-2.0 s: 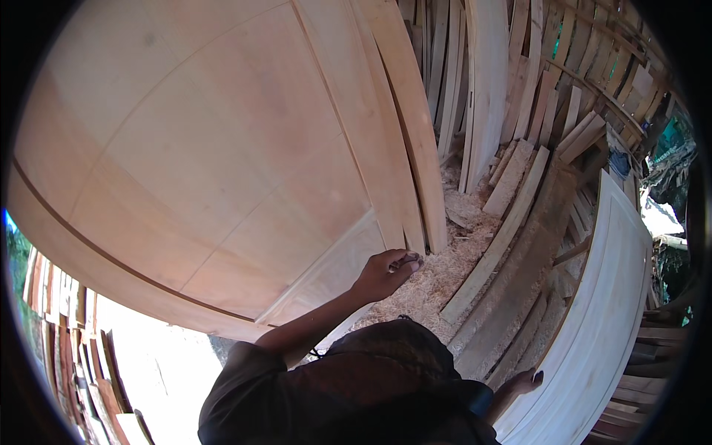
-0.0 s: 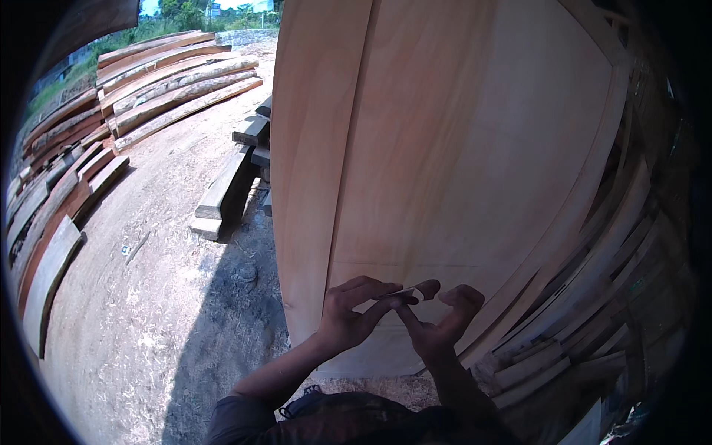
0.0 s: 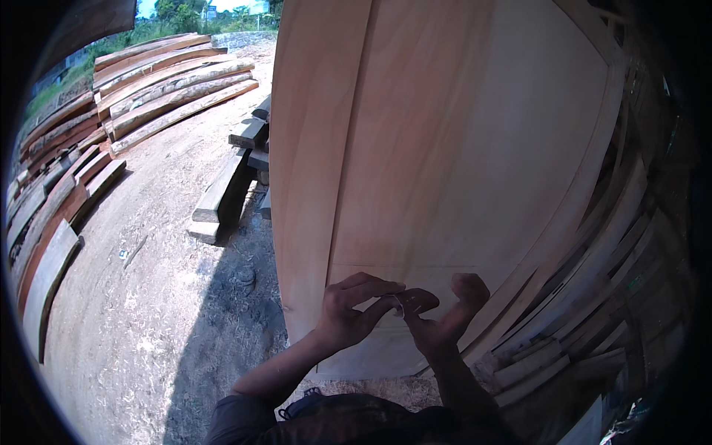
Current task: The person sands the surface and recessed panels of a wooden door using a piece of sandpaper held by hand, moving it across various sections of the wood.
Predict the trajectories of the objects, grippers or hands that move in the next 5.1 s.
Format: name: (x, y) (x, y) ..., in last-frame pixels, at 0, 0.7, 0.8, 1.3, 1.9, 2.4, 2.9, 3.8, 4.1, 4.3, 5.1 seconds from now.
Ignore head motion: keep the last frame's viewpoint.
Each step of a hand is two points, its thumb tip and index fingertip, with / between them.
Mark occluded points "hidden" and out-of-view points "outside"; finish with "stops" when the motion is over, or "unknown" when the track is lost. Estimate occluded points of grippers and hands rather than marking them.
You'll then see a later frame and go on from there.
folded reddish-brown sandpaper: (400, 303) (437, 147) (427, 137) (426, 137) (375, 127) (428, 133) (416, 128) (420, 128) (426, 125) (405, 120) (451, 135)
left hand: (394, 300)/(394, 286) (347, 121)/(338, 96) (329, 85)/(301, 51) (353, 51)/(276, 33) (361, 58)/(268, 17) (364, 56)/(271, 17) (366, 53)/(278, 16) (342, 49)/(259, 19) (351, 52)/(273, 18) (357, 47)/(265, 18) (361, 53)/(275, 16)
right hand: (408, 292)/(436, 272) (445, 150)/(438, 132) (441, 137)/(430, 121) (434, 131)/(429, 120) (392, 119)/(390, 109) (419, 124)/(420, 110) (418, 120)/(420, 110) (426, 117)/(429, 115) (429, 121)/(431, 115) (406, 114)/(403, 104) (438, 123)/(439, 116)

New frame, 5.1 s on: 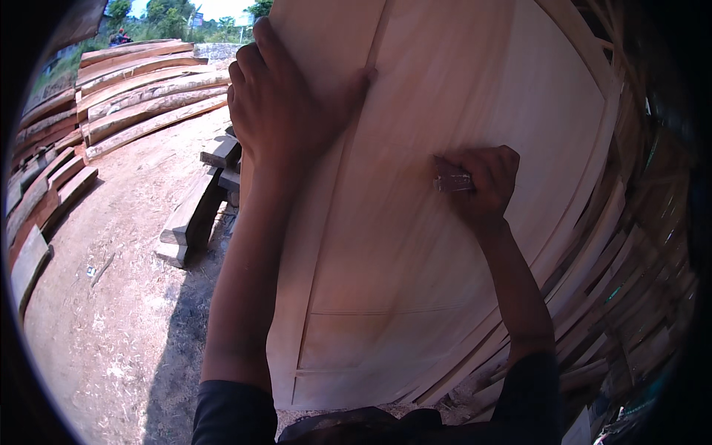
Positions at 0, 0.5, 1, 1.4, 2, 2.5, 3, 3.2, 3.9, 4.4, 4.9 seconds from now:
folded reddish-brown sandpaper: (453, 176) (408, 159) (456, 176) (415, 159) (419, 167) (368, 155) (395, 160) (497, 194) (519, 197) (531, 195) (510, 187)
left hand: (358, 74)/(259, 19) (359, 77)/(259, 22) (362, 76)/(259, 20) (360, 77)/(260, 22) (362, 77)/(258, 19) (360, 76)/(256, 21) (359, 74)/(259, 6) (375, 129)/(324, 62) (403, 182)/(391, 147) (406, 161)/(386, 129) (404, 160)/(380, 125)
right hand: (438, 161)/(442, 154) (403, 152)/(402, 141) (443, 163)/(451, 154) (407, 150)/(399, 138) (417, 160)/(416, 148) (391, 151)/(381, 138) (407, 153)/(406, 141) (486, 180)/(496, 175) (507, 187)/(514, 180) (524, 181)/(529, 180) (507, 179)/(516, 176)

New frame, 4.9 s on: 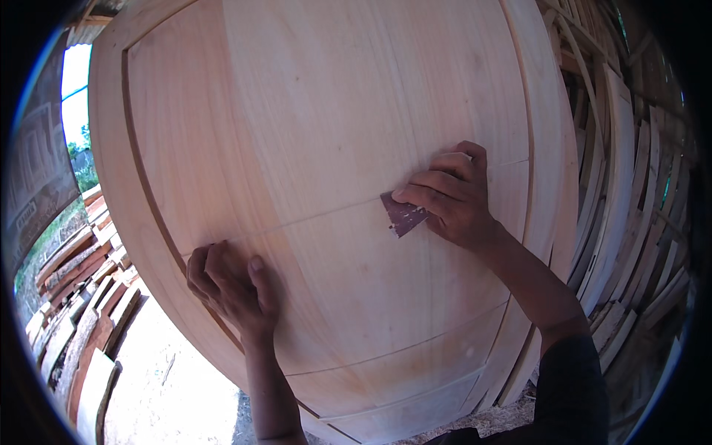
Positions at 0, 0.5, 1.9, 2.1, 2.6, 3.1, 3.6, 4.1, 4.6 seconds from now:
folded reddish-brown sandpaper: (405, 211) (399, 210) (517, 178) (409, 213) (403, 212) (420, 197) (337, 217) (289, 224) (392, 206)
left hand: (251, 257)/(217, 241) (256, 258)/(223, 240) (243, 267)/(207, 247) (240, 267)/(204, 245) (245, 263)/(209, 244) (256, 261)/(220, 240) (262, 260)/(224, 236) (277, 256)/(234, 234) (272, 261)/(227, 239)
right hand: (404, 199)/(401, 196) (393, 197)/(387, 198) (491, 171)/(497, 163) (426, 192)/(425, 187) (407, 194)/(403, 191) (411, 187)/(404, 185) (349, 198)/(335, 197) (291, 224)/(280, 206) (378, 201)/(372, 189)

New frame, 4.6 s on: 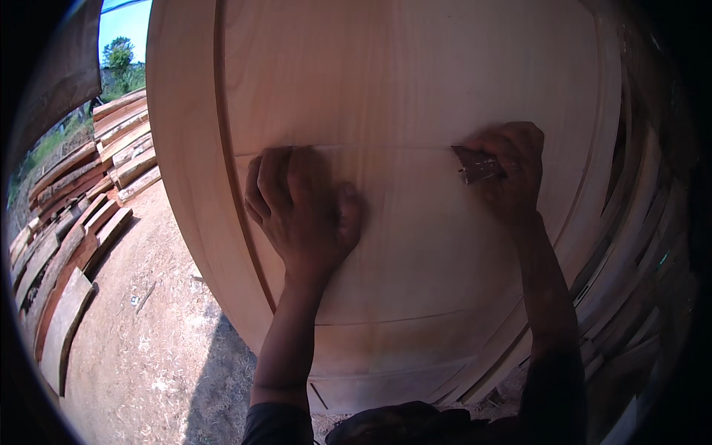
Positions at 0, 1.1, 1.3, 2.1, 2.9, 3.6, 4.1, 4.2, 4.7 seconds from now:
folded reddish-brown sandpaper: (478, 165) (547, 290) (537, 301) (547, 161) (560, 151) (553, 148) (536, 140) (545, 139) (552, 144)
left hand: (340, 186)/(297, 148) (532, 271)/(541, 228) (546, 304)/(551, 281) (540, 158)/(552, 151) (554, 151)/(560, 145) (548, 145)/(554, 141) (539, 139)/(544, 135) (544, 140)/(548, 136) (545, 141)/(552, 138)
right hand: (463, 156)/(467, 142) (546, 292)/(546, 284) (532, 304)/(526, 298) (544, 258)/(552, 255) (538, 258)/(551, 256) (537, 254)/(553, 253) stops

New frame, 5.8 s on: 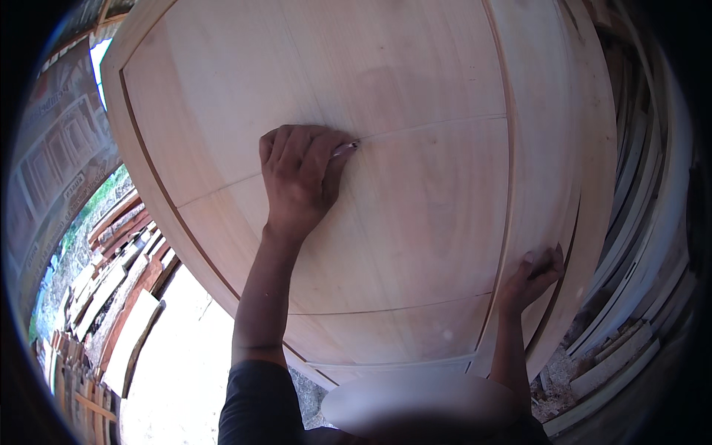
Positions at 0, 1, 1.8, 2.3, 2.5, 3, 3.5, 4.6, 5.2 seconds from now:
folded reddish-brown sandpaper: (344, 149) (388, 228) (303, 262) (244, 216) (239, 232) (244, 201) (242, 199) (227, 208) (223, 210)
left hand: (343, 146)/(341, 140) (402, 230)/(397, 215) (311, 294)/(281, 256) (232, 234)/(217, 220) (236, 239)/(224, 231) (221, 235)/(208, 230) (194, 230)/(164, 230) (220, 242)/(174, 237) (218, 243)/(178, 236)
right hand: (531, 254)/(552, 250) (478, 296)/(500, 258) (289, 272)/(295, 255) (250, 216)/(233, 204) (241, 240)/(235, 220) (246, 200)/(237, 197) (243, 198)/(241, 191) (232, 205)/(223, 204) (226, 210)/(216, 207)

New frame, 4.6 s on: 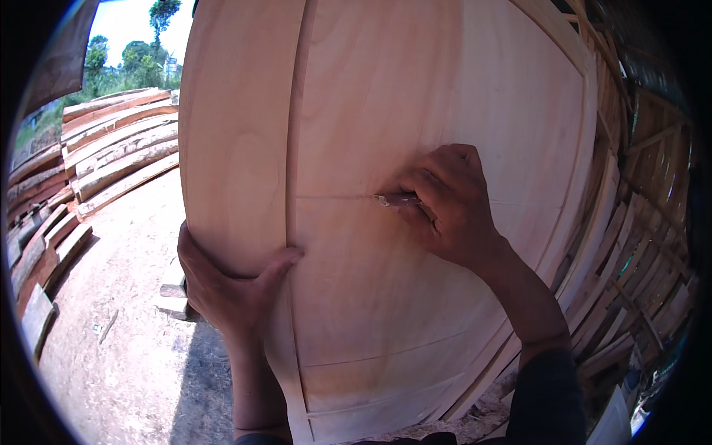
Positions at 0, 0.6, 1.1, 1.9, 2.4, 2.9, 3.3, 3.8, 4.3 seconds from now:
folded reddish-brown sandpaper: (397, 200) (399, 201) (337, 192) (415, 196) (511, 206) (454, 211) (417, 208) (390, 205) (333, 203)
left hand: (297, 248)/(188, 220) (298, 249)/(200, 219) (300, 242)/(204, 214) (300, 246)/(200, 214) (292, 243)/(189, 205) (293, 236)/(209, 199) (294, 235)/(212, 195) (298, 235)/(214, 194) (301, 235)/(220, 194)
right hand: (406, 198)/(404, 193) (388, 201)/(385, 193) (349, 198)/(346, 189) (411, 198)/(412, 188) (494, 207)/(500, 201) (443, 205)/(451, 196) (402, 203)/(407, 195) (384, 202)/(385, 194) (348, 201)/(352, 192)

